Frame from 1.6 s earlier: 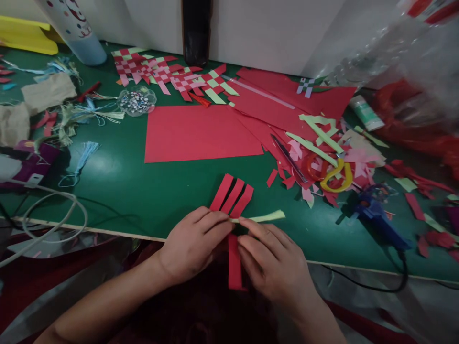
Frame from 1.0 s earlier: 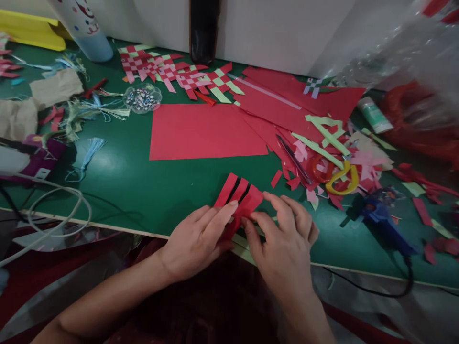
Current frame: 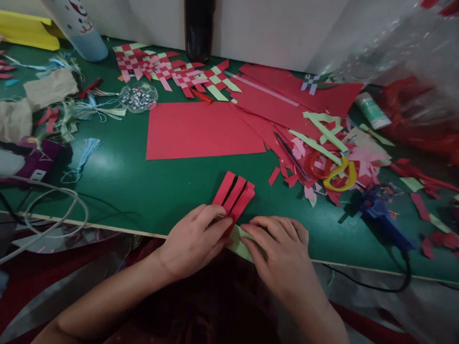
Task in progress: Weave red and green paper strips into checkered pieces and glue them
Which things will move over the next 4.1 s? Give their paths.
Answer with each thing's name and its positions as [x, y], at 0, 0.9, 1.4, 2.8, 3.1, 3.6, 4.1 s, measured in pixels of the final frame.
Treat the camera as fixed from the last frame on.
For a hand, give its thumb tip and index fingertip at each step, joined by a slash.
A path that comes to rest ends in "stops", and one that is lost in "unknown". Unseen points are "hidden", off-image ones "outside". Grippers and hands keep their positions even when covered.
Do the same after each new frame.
red and green woven paper strips: [232, 217] [230, 219] [230, 218] [223, 219] [223, 220] [225, 219] [224, 216]
left hand: [226, 233]/[232, 221] [214, 243]/[225, 246] [214, 250]/[225, 241] [201, 240]/[209, 236] [203, 247]/[210, 242] [217, 250]/[224, 243] [211, 246]/[218, 237]
right hand: [247, 233]/[240, 229] [249, 234]/[241, 229] [248, 234]/[241, 229] [238, 232]/[233, 224] [249, 234]/[243, 218] [240, 231]/[235, 217] [232, 223]/[228, 213]

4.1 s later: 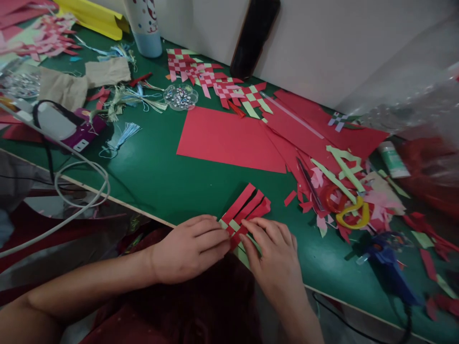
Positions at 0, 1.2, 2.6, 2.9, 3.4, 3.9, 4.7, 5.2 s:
red and green woven paper strips: [239, 225] [239, 224] [245, 227] [244, 228] [249, 234] [241, 234] [247, 235] [243, 231]
left hand: [224, 249]/[231, 243] [226, 238]/[227, 231] [237, 250]/[243, 239] [231, 243]/[238, 239] [228, 242]/[241, 230] [229, 236]/[233, 244] [235, 243]/[243, 231] [230, 239]/[238, 240]
right hand: [245, 233]/[242, 222] [246, 233]/[241, 222] [255, 239]/[247, 226] [254, 238]/[249, 224] [264, 226]/[280, 201] [261, 261]/[254, 254] [261, 244]/[258, 233] [323, 252]/[297, 226]

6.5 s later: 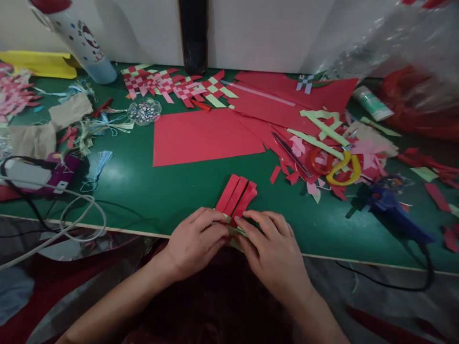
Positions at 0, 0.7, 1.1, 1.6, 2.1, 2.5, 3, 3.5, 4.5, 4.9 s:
left hand: [226, 233]/[227, 237] [227, 237]/[228, 238] [225, 234]/[234, 218] [224, 234]/[234, 220] [211, 248]/[223, 237] [215, 236]/[219, 237] [207, 231]/[218, 213] [214, 235]/[218, 210] [214, 203]/[244, 206] [227, 234]/[244, 220]
right hand: [241, 232]/[235, 219] [241, 231]/[240, 212] [245, 224]/[239, 209] [246, 224]/[240, 209] [244, 221]/[238, 212] [226, 225]/[226, 213] [229, 226]/[225, 217] [248, 242]/[247, 226] [247, 261]/[238, 244] [255, 258]/[237, 242]

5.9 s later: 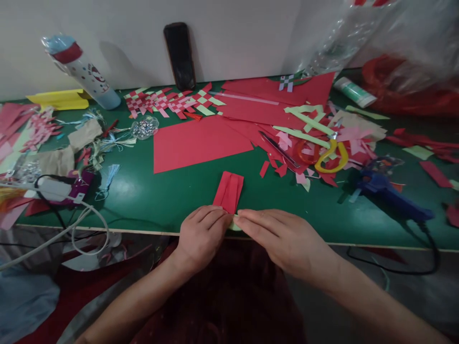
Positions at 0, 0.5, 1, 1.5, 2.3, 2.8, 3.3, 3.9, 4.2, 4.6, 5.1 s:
red and green woven paper strips: [228, 206] [213, 184] [215, 182] [209, 185] [172, 164] [207, 210] [209, 212] [211, 214] [209, 212] [206, 213] [208, 209]
left hand: [228, 221]/[235, 217] [208, 184]/[210, 182] [210, 179]/[213, 178] [206, 186]/[210, 183] [177, 178]/[180, 175] [194, 214]/[202, 209] [203, 220]/[207, 213] [201, 210]/[204, 214] [198, 211]/[207, 200] [196, 210]/[203, 213] [200, 210]/[205, 209]
right hand: [258, 228]/[235, 219] [255, 205]/[248, 200] [224, 192]/[220, 185] [220, 182]/[221, 172] [245, 188]/[248, 176] [218, 227]/[213, 213] [223, 219]/[220, 213] [225, 220]/[217, 206] [219, 199]/[213, 190] [217, 211]/[210, 202] [227, 227]/[223, 233]

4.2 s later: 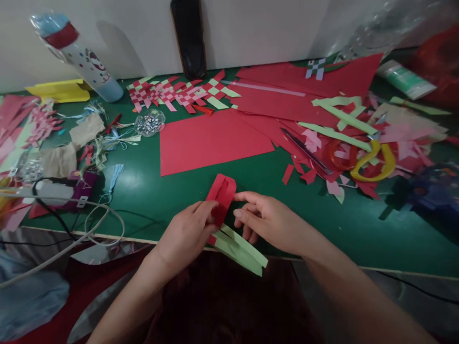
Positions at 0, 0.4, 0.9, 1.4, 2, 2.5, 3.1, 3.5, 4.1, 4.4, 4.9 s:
left hand: [209, 221]/[219, 209] [207, 221]/[215, 226] [211, 221]/[218, 220] [212, 221]/[221, 211] [202, 223]/[219, 206] [202, 221]/[219, 209] [208, 219]/[217, 228] [212, 225]/[223, 222] [214, 228]/[222, 228] [214, 227]/[223, 227] [205, 223]/[226, 219]
right hand: [234, 211]/[226, 198] [233, 226]/[224, 213] [244, 243]/[238, 249] [229, 268]/[218, 242] [224, 221]/[232, 192] [232, 222]/[226, 204] [233, 242]/[235, 210] [229, 248]/[212, 232] [247, 237]/[243, 242] [245, 232]/[242, 238] [225, 202]/[220, 190]

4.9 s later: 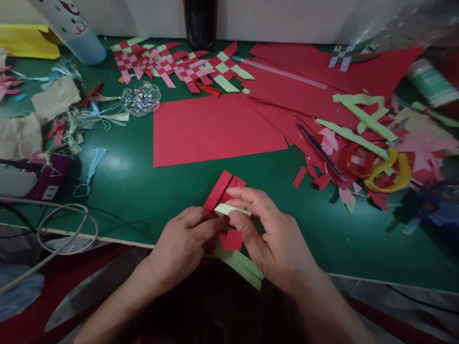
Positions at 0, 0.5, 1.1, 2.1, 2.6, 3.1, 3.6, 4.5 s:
red and green woven paper strips: [227, 231] [224, 226] [224, 226] [226, 223] [227, 226] [229, 226] [228, 231] [219, 225]
left hand: [205, 227]/[229, 223] [211, 227]/[226, 222] [209, 226]/[223, 226] [215, 237]/[223, 223] [213, 234]/[221, 232] [217, 229]/[224, 221] [219, 263]/[228, 219] [206, 248]/[211, 236]
right hand: [236, 209]/[228, 193] [238, 202]/[240, 186] [247, 236]/[249, 211] [244, 250]/[232, 247] [248, 234]/[240, 229] [250, 216]/[278, 178] [259, 256]/[254, 240] [231, 261]/[222, 242]

